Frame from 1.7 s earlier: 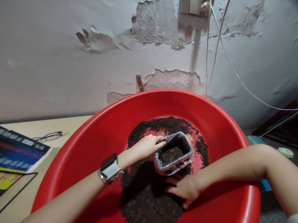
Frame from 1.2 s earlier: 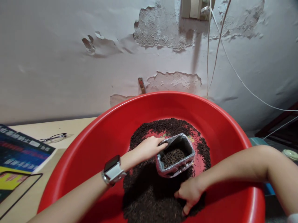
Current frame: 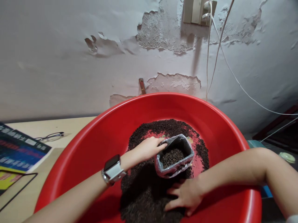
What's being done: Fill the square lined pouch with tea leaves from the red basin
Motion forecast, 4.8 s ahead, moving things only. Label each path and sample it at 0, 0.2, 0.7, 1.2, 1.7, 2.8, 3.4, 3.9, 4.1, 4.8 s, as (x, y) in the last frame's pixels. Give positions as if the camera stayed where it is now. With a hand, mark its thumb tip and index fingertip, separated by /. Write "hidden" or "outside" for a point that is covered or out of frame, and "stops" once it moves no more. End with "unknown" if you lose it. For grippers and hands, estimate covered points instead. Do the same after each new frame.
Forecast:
right hand: (184, 219)/(164, 213) (188, 211)/(170, 199) outside/(170, 219) (164, 166)/(163, 157) outside outside (159, 165)/(163, 158) outside/(157, 209) outside/(163, 204) outside/(152, 212)

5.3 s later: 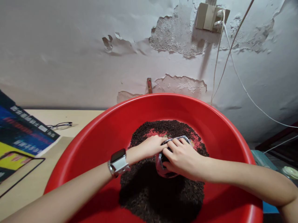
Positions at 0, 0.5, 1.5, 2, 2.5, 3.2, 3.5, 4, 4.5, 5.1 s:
left hand: (166, 145)/(169, 146) (170, 144)/(169, 145) (169, 145)/(168, 146) (170, 144)/(170, 145) (170, 144)/(169, 144) (169, 144)/(169, 145) (168, 145)/(170, 145) (170, 144)/(169, 145) (170, 144)/(169, 145) (168, 138)/(167, 146)
right hand: (163, 162)/(166, 155) outside/(160, 192) (160, 172)/(160, 160) outside outside/(170, 194) (160, 169)/(162, 162) (159, 173)/(163, 163) (173, 220)/(166, 195) outside/(166, 211) (164, 153)/(167, 143)

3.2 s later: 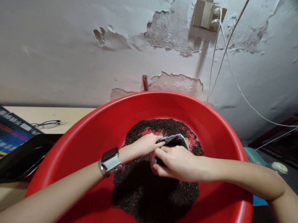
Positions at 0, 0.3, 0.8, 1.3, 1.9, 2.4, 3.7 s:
left hand: (164, 143)/(164, 144) (163, 144)/(165, 144) (165, 143)/(165, 143) (165, 142)/(165, 144) (163, 137)/(163, 144) (185, 174)/(189, 164) (166, 142)/(168, 141)
right hand: (154, 168)/(157, 160) (153, 172)/(157, 161) (168, 218)/(161, 194) outside/(161, 210) (158, 151)/(162, 142) unknown

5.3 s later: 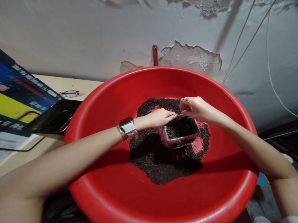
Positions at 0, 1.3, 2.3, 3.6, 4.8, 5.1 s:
left hand: (177, 116)/(172, 123) (168, 118)/(170, 121) (168, 119)/(170, 120) (172, 119)/(174, 120) (171, 119)/(174, 120) (168, 121)/(171, 123)
right hand: (183, 111)/(182, 112) (167, 108)/(164, 104) (183, 154)/(190, 153) (175, 182)/(166, 167) (167, 192)/(152, 173) (173, 139)/(163, 123)

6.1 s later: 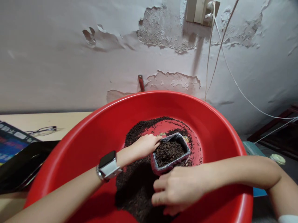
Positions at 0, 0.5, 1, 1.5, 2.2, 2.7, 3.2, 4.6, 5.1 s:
left hand: (161, 141)/(163, 142) (160, 142)/(164, 141) (161, 142)/(164, 142) (158, 143)/(158, 146) (160, 143)/(166, 140) (159, 142)/(166, 140) (158, 142)/(164, 140) (160, 142)/(163, 142) (164, 134)/(165, 131)
right hand: (164, 214)/(155, 202) outside/(164, 197) (151, 214)/(152, 196) (162, 144)/(162, 138) (178, 222)/(162, 204) (177, 222)/(174, 195) outside/(158, 212) (172, 153)/(167, 145) (169, 135)/(171, 137)

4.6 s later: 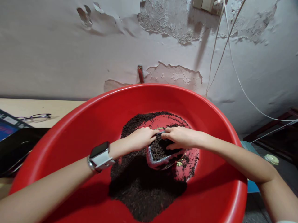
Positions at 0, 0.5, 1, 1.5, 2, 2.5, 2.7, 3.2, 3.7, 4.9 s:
square red pouch with clear plastic liner: (165, 150) (167, 148) (167, 148) (167, 148) (167, 149) (168, 150) (167, 147) (166, 144) (167, 141) (167, 139)
left hand: (157, 137)/(160, 138) (161, 129)/(163, 126) (175, 161)/(183, 144) (159, 128)/(158, 129) (161, 138)/(153, 142) (151, 165)/(144, 168) (153, 146)/(144, 154) (147, 109)/(147, 111) (161, 136)/(152, 136) (151, 122)/(142, 129)
right hand: (168, 149)/(164, 140) (167, 131)/(168, 132) (170, 112)/(179, 119) (167, 126)/(170, 135) (169, 131)/(176, 128) (186, 150)/(190, 146) (183, 139)/(186, 139) (185, 105)/(190, 111) (184, 137)/(185, 138) (178, 117)/(182, 121)

